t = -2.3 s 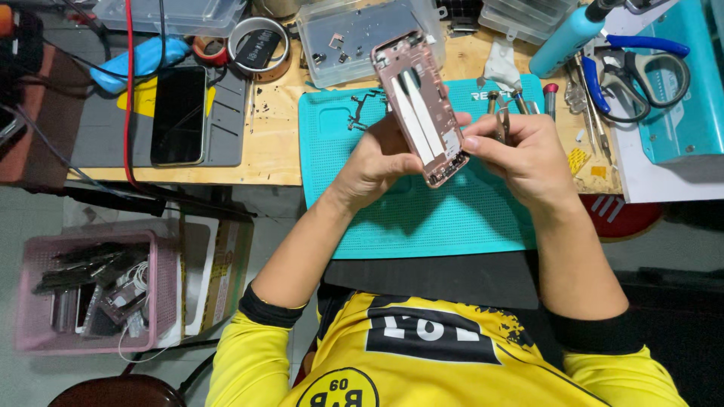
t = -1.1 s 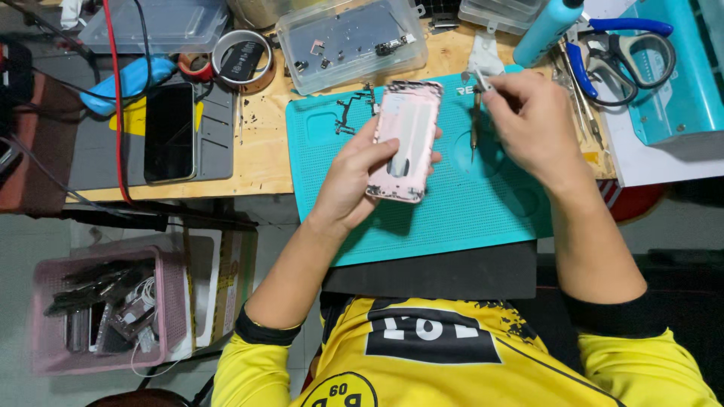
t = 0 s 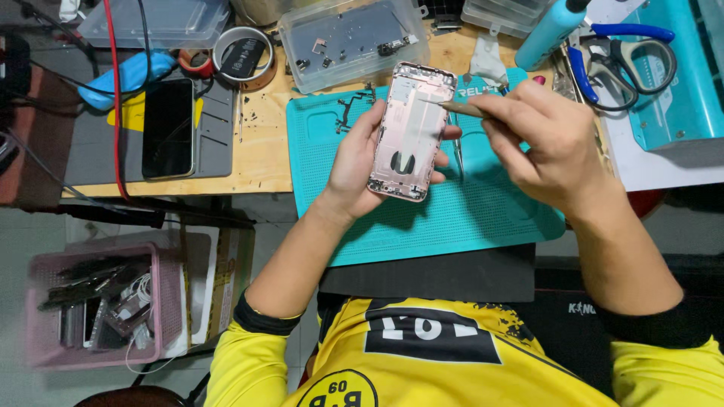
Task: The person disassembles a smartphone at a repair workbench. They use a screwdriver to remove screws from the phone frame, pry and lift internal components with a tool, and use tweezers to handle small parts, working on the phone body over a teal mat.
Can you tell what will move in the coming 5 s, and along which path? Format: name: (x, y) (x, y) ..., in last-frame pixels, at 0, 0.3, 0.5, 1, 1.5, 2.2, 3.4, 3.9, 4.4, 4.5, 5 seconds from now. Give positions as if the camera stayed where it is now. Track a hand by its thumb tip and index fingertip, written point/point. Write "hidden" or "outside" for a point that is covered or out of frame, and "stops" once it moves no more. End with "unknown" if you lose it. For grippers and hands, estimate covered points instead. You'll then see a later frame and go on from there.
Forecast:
rose-gold phone housing: (412, 131) (421, 144) (420, 146) (420, 147) (419, 147) (423, 147) (414, 142) stops
brass-coloured precision screwdriver: (471, 111) (448, 125) (448, 127) (445, 130) (446, 131) (465, 129) (440, 118) (432, 119) stops
left hand: (380, 98)/(440, 105) (385, 107)/(445, 125) (385, 110)/(445, 128) (385, 111)/(444, 129) (386, 112)/(443, 129) (392, 115)/(448, 140) (382, 114)/(438, 126) stops
right hand: (487, 119)/(477, 101) (451, 129)/(453, 117) (452, 132)/(456, 120) (452, 131)/(453, 120) (452, 133)/(453, 123) (443, 132)/(450, 127) (436, 122)/(440, 119) (434, 114)/(439, 113) stops

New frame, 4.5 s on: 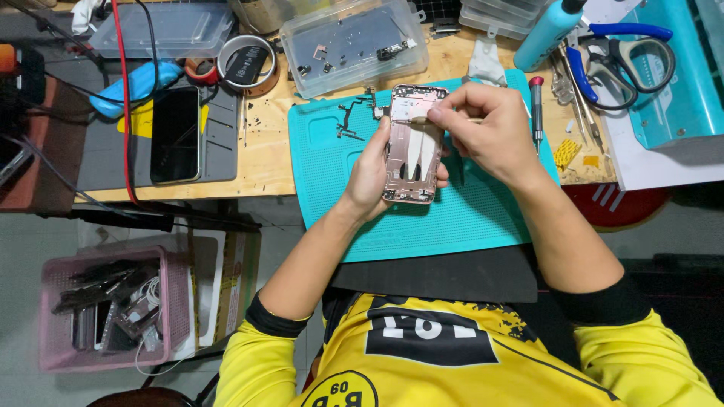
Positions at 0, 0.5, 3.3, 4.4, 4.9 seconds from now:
rose-gold phone housing: (414, 145) (416, 144) (370, 123) (416, 148) (416, 147)
brass-coloured precision screwdriver: (432, 120) (432, 120) hidden (438, 146) (438, 145)
left hand: (383, 117)/(436, 129) (383, 117)/(438, 131) (335, 105)/(388, 95) (383, 120)/(429, 126) unknown
right hand: (433, 115)/(438, 118) (433, 117)/(438, 116) outside/(421, 4) (433, 150)/(443, 142) (436, 147)/(444, 141)

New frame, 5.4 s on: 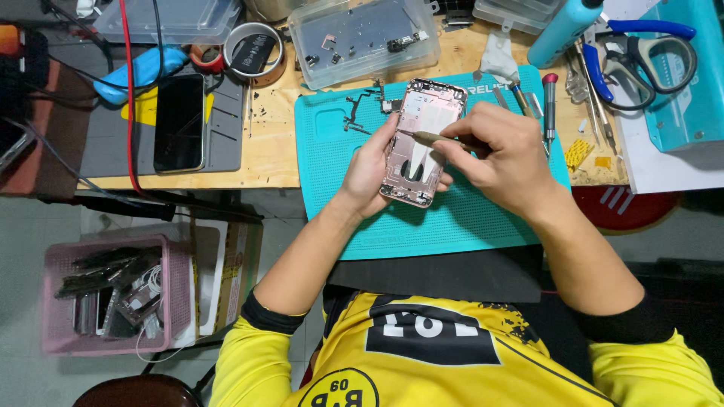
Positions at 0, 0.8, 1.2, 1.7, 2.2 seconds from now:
right hand: (441, 145)/(449, 137) (426, 138)/(436, 139) (427, 139)/(435, 132) (432, 136)/(435, 130) (432, 135)/(436, 131)

